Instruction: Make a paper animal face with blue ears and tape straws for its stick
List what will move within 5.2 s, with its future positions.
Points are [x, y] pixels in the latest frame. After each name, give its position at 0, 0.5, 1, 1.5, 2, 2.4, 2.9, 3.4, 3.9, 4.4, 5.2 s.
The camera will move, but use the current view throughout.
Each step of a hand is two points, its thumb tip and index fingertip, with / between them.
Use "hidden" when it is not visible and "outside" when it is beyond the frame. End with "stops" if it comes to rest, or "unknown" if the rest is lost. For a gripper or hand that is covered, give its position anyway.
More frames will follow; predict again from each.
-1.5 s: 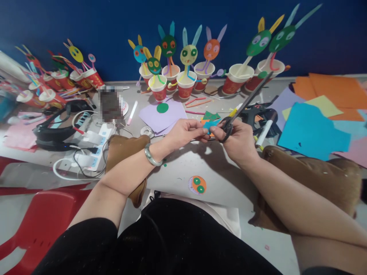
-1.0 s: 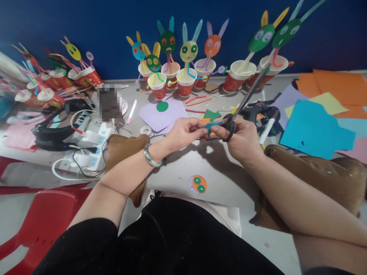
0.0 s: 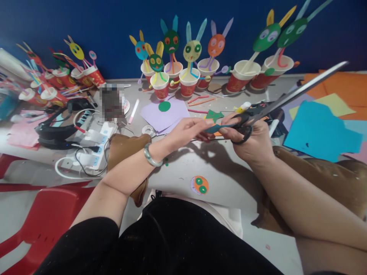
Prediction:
black-handled scissors: [258, 115] [263, 108] [248, 112] [239, 113] [214, 124] [209, 124] [208, 125] [208, 124] [210, 122] [233, 114] [236, 113]
small blue paper piece: [213, 129] [212, 122] [214, 121] [208, 114] [197, 103] [201, 109] [202, 111] [202, 112] [201, 113] [209, 129] [211, 128]
left hand: [222, 121]/[211, 135] [219, 119]/[202, 127] [223, 123]/[206, 126] [214, 115]/[202, 120] [201, 103]/[191, 108] [202, 110]/[196, 114] [203, 111]/[198, 114] [203, 111]/[197, 114] [206, 109]/[196, 115] [222, 119]/[208, 131] [222, 125]/[206, 130]
right hand: [215, 131]/[223, 131] [222, 121]/[215, 122] [212, 126]/[220, 129] [206, 128]/[217, 134] [203, 139]/[214, 143] [202, 140]/[212, 146] [204, 139]/[213, 146] [202, 141]/[213, 147] [200, 138]/[214, 146] [207, 129]/[218, 133] [209, 130]/[219, 132]

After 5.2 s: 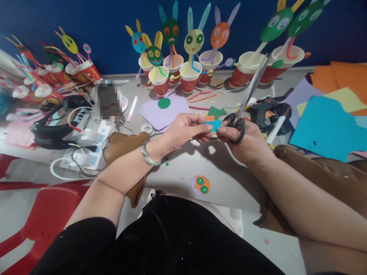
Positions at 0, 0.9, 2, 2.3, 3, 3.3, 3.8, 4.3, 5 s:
black-handled scissors: [241, 110] [245, 110] [208, 129] [209, 127] [209, 126] [209, 126] [208, 124] [247, 116] [222, 138]
small blue paper piece: [214, 126] [215, 130] [197, 108] [199, 110] [200, 111] [200, 111] [199, 110] [212, 123] [211, 130]
left hand: [226, 123]/[208, 129] [221, 129]/[207, 127] [202, 104]/[191, 107] [204, 108]/[192, 110] [208, 109]/[193, 112] [208, 108]/[193, 112] [208, 107]/[191, 112] [224, 122]/[208, 128] [216, 130]/[207, 141]
right hand: [211, 128]/[222, 130] [217, 128]/[225, 130] [200, 149]/[209, 148] [201, 149]/[209, 149] [200, 147]/[208, 149] [200, 148]/[209, 150] [201, 144]/[211, 151] [210, 128]/[217, 131] [215, 133]/[219, 136]

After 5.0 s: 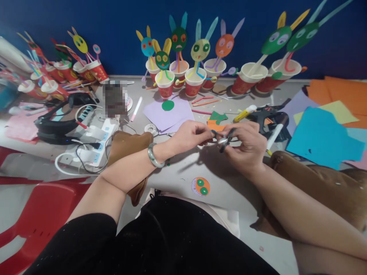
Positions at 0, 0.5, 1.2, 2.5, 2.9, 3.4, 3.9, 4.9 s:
black-handled scissors: [224, 141] [216, 150] [265, 128] [267, 125] [265, 127] [263, 124] [259, 124] hidden
left hand: [218, 133]/[209, 143] [215, 130]/[214, 139] [229, 131]/[211, 140] [229, 128]/[208, 133] [230, 135]/[208, 137] [227, 133]/[209, 137] [210, 134]/[208, 138] [224, 135]/[214, 130]
right hand: [217, 136]/[221, 140] [219, 134]/[217, 138] [218, 127]/[220, 131] [219, 127]/[221, 133] [216, 130]/[218, 136] [217, 129]/[221, 134] [212, 132]/[217, 136] unknown

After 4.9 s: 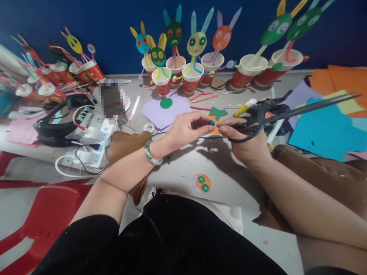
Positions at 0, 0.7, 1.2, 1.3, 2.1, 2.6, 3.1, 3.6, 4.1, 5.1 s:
black-handled scissors: hidden [265, 119] [231, 129] [220, 136] [218, 136] stops
small blue paper piece: [213, 124] [213, 129] [198, 104] [196, 102] [199, 105] stops
left hand: [223, 131]/[213, 126] [218, 129]/[214, 130] [202, 101]/[196, 108] [198, 100]/[194, 105] [206, 96]/[195, 111] [205, 96]/[194, 110] [201, 100]/[194, 109] [202, 101]/[195, 109] [204, 102]/[197, 111] [202, 101]/[197, 108]

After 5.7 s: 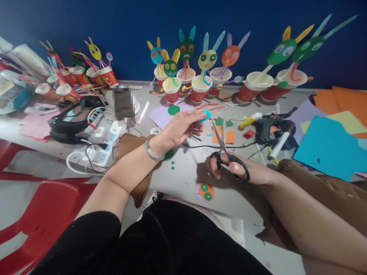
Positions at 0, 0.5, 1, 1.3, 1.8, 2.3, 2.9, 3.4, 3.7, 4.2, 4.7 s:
black-handled scissors: [222, 145] [220, 149] [216, 149] [215, 142] [222, 135] [222, 133] [222, 130] [225, 137] [220, 139] stops
small blue paper piece: [206, 115] [204, 114] [221, 139] [218, 131] [213, 123] [199, 111] [199, 111] [201, 111] [199, 110] [200, 111] [203, 113]
left hand: [210, 112]/[204, 118] [207, 110]/[202, 117] [233, 140]/[216, 143] [229, 126]/[214, 134] [223, 119]/[206, 126] [200, 109]/[197, 113] [200, 109]/[198, 113] [205, 106]/[197, 115] [203, 103]/[196, 114] [205, 98]/[197, 114] [208, 104]/[200, 116]
right hand: [233, 167]/[220, 177] [226, 170]/[215, 177] [213, 166]/[208, 172] [212, 154]/[210, 154] [212, 151]/[211, 152] [209, 152]/[212, 152] [207, 146]/[211, 149] [218, 158]/[217, 156] [217, 161]/[217, 160] stops

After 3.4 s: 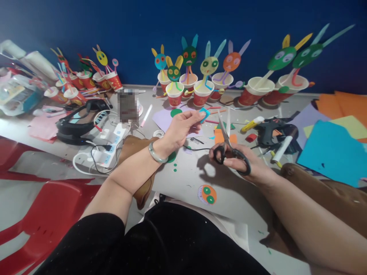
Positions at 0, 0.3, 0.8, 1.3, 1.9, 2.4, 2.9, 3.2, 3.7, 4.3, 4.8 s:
black-handled scissors: [227, 140] [222, 142] [221, 143] [222, 143] [227, 142] [231, 140] [232, 139] [231, 138] [257, 124] [233, 135] [252, 129]
small blue paper piece: [204, 115] [201, 114] [202, 115] [205, 117] [211, 122] [212, 123] [212, 122] [212, 122] [213, 127] [221, 139] [223, 145]
left hand: [207, 110]/[199, 119] [205, 107]/[198, 117] [207, 102]/[199, 117] [210, 108]/[202, 119] [223, 120]/[202, 129] [223, 124]/[203, 132] [223, 125]/[204, 130] [223, 124]/[203, 130] [227, 125]/[210, 129] [232, 139]/[217, 140] [228, 147]/[217, 146]
right hand: [220, 161]/[219, 159] [220, 164]/[219, 163] [221, 165]/[220, 167] [222, 164]/[220, 166] [245, 157]/[231, 165] [258, 149]/[236, 164] [261, 147]/[240, 163] [259, 145]/[243, 163] [239, 134]/[236, 142] [213, 147]/[218, 148] [226, 140]/[230, 144]

